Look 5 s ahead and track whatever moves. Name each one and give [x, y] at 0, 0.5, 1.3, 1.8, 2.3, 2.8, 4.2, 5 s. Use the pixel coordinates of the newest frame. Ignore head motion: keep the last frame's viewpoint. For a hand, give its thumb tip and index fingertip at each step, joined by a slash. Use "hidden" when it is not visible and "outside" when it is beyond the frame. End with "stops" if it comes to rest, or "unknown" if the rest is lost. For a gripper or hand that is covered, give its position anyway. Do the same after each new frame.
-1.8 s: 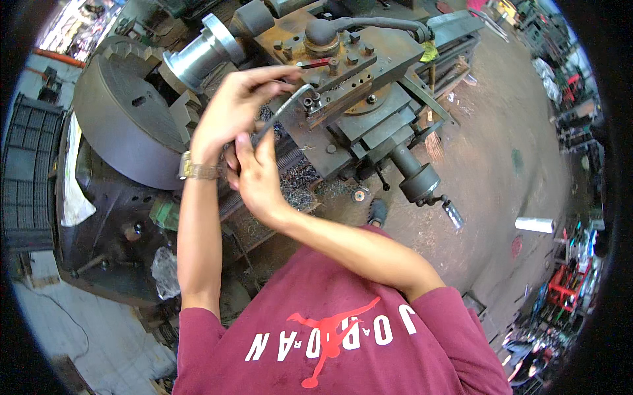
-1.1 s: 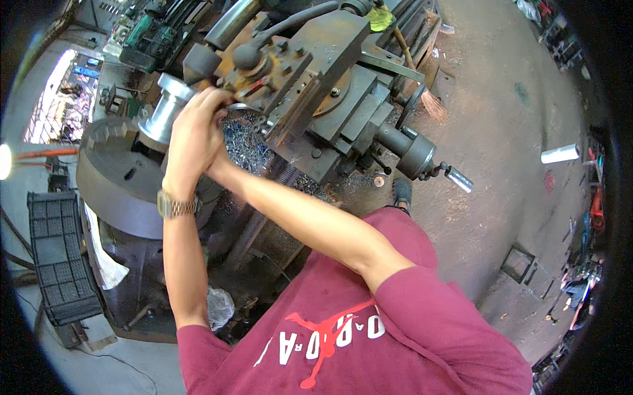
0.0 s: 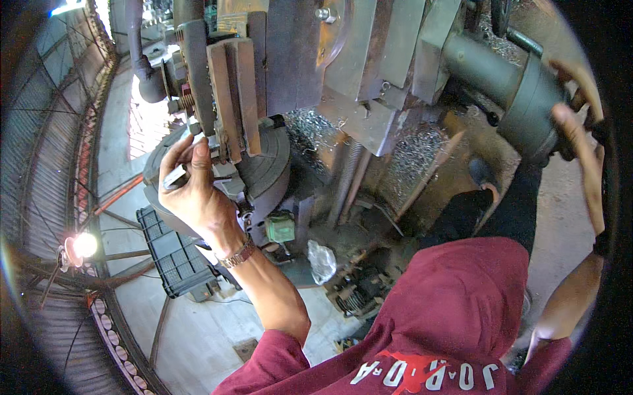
L-shaped metal hex key: [178, 175] [199, 180] [239, 247] [186, 130] [199, 117] [241, 198] [195, 106] [193, 113]
left hand: [200, 138]/[187, 132] [188, 152]/[194, 148] [217, 235]/[217, 225] [212, 173]/[197, 161] [221, 157]/[207, 143] [222, 157]/[211, 144] [219, 158]/[207, 148] [209, 157]/[198, 148]

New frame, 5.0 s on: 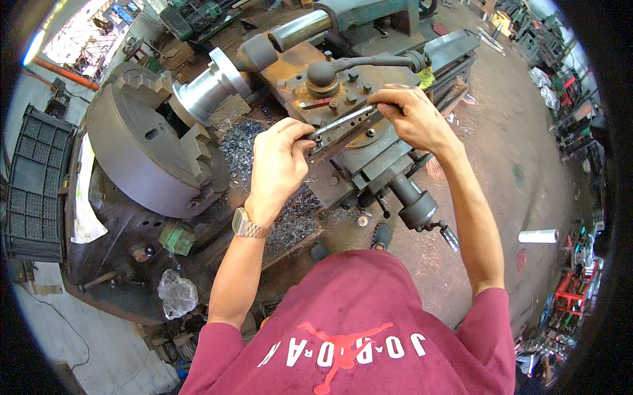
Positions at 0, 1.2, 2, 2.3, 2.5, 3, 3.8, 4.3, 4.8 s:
L-shaped metal hex key: [342, 120] [279, 156] [272, 94] [341, 134] [347, 136] [335, 119] [275, 139] [293, 121] [278, 99]
left hand: [301, 141]/[310, 131] [273, 163]/[281, 144] [265, 106]/[270, 92] [355, 150]/[343, 147] [313, 138]/[309, 123] [307, 138]/[311, 126] [274, 155]/[284, 128] [270, 123]/[296, 112] [291, 110]/[286, 99]
right hand: [380, 108]/[373, 100] [258, 220]/[265, 224] [328, 232]/[328, 224] [350, 182]/[347, 158] [384, 157]/[375, 150] [368, 110]/[363, 106] [234, 172]/[231, 168] [287, 213]/[283, 213] [353, 114]/[346, 97]

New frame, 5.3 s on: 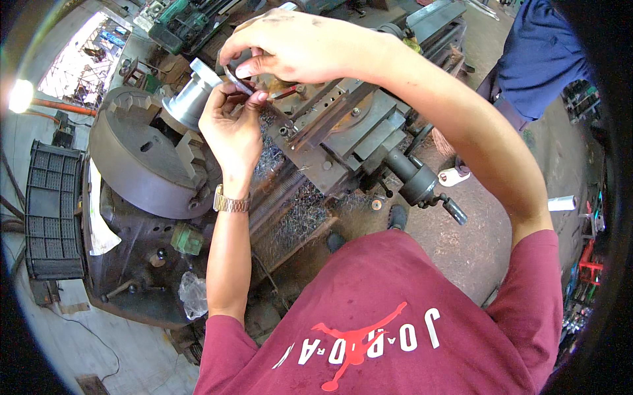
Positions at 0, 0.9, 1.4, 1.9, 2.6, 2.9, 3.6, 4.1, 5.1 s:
L-shaped metal hex key: [245, 89] [244, 91] hidden hidden [259, 91] [254, 118] [256, 128] [281, 95] [276, 104]
left hand: [264, 92]/[250, 89] [263, 97]/[250, 94] [284, 109]/[287, 106] [281, 109]/[285, 110] [281, 115]/[287, 114] [277, 127]/[280, 131] [281, 138]/[275, 125] [302, 116]/[308, 116] [297, 116]/[307, 127]
right hand: [240, 74]/[231, 60] [232, 88]/[219, 81] [247, 90]/[241, 78] [224, 93]/[236, 79] [265, 64]/[245, 110] [263, 90]/[255, 118] [225, 126]/[262, 123] [265, 107]/[236, 66] [277, 101]/[275, 81]

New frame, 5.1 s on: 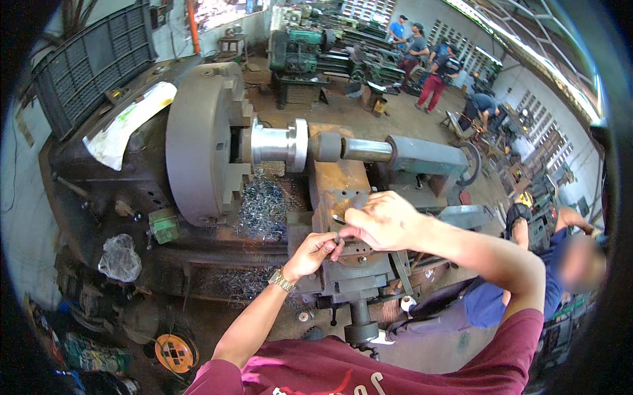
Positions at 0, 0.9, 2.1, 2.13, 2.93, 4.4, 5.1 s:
L-shaped metal hex key: [338, 227] [360, 235] [343, 244] [346, 246] [295, 222] [303, 175] [315, 200]
left hand: [339, 242]/[336, 251] [347, 246]/[353, 245] [325, 239]/[331, 236] [325, 239]/[331, 236] [294, 234]/[302, 222] [331, 169]/[332, 153] [327, 204]/[317, 187]
right hand: [347, 233]/[358, 222] [363, 234]/[355, 227] [354, 248]/[361, 248] [358, 251]/[365, 256] [250, 225]/[259, 212] unknown

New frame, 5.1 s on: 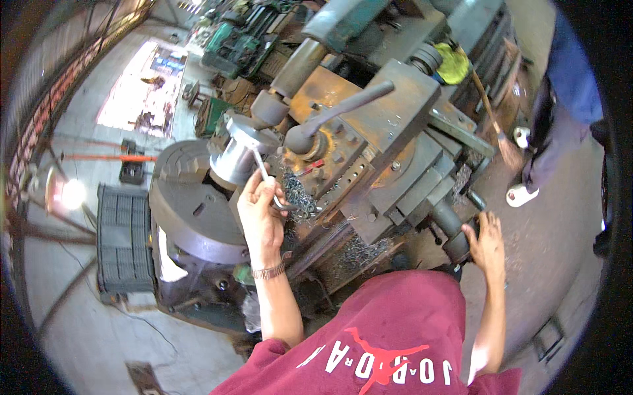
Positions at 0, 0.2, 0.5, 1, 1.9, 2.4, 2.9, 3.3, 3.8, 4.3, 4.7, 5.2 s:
L-shaped metal hex key: [267, 181] [262, 193] [290, 187] [318, 165] [310, 236] [290, 208] [302, 176] [292, 177] [299, 171] [292, 177] [303, 186] [301, 195]
left hand: [272, 178]/[266, 166] [269, 205]/[265, 184] [282, 217]/[283, 199] [313, 185]/[318, 170] [322, 247]/[307, 209] [261, 201]/[249, 192] [273, 147]/[257, 143] [318, 185]/[281, 172] [319, 197]/[292, 166] [320, 203]/[299, 173] [284, 190]/[286, 179] [305, 209]/[311, 189]
right hand: [466, 228]/[481, 218] [466, 228]/[478, 217] [426, 208]/[420, 185] [337, 149]/[329, 141] [311, 288]/[316, 273] [329, 164]/[328, 140] [336, 91]/[352, 90] [331, 90]/[346, 92] [334, 87]/[353, 94] [318, 126]/[316, 117] [305, 194]/[311, 185] [275, 178]/[278, 172]

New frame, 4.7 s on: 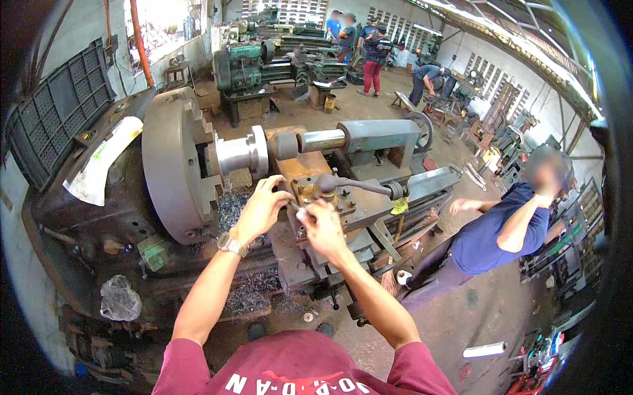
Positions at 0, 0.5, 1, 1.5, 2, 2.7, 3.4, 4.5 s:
L-shaped metal hex key: [300, 210] [321, 212] [308, 199] [307, 212] [295, 225] [308, 206] [305, 199] [312, 210]
left hand: [282, 204]/[291, 198] [311, 223]/[319, 214] [300, 214]/[309, 210] [294, 222]/[307, 219] [304, 229]/[308, 222] [303, 224]/[307, 221] [303, 223]/[303, 224] [272, 241]/[272, 226]
right hand: [299, 216]/[305, 213] [317, 191]/[314, 189] [314, 201]/[306, 179] [308, 223]/[303, 207] [283, 186]/[304, 196] [294, 180]/[304, 190] [308, 205]/[306, 176] [305, 199]/[317, 186]

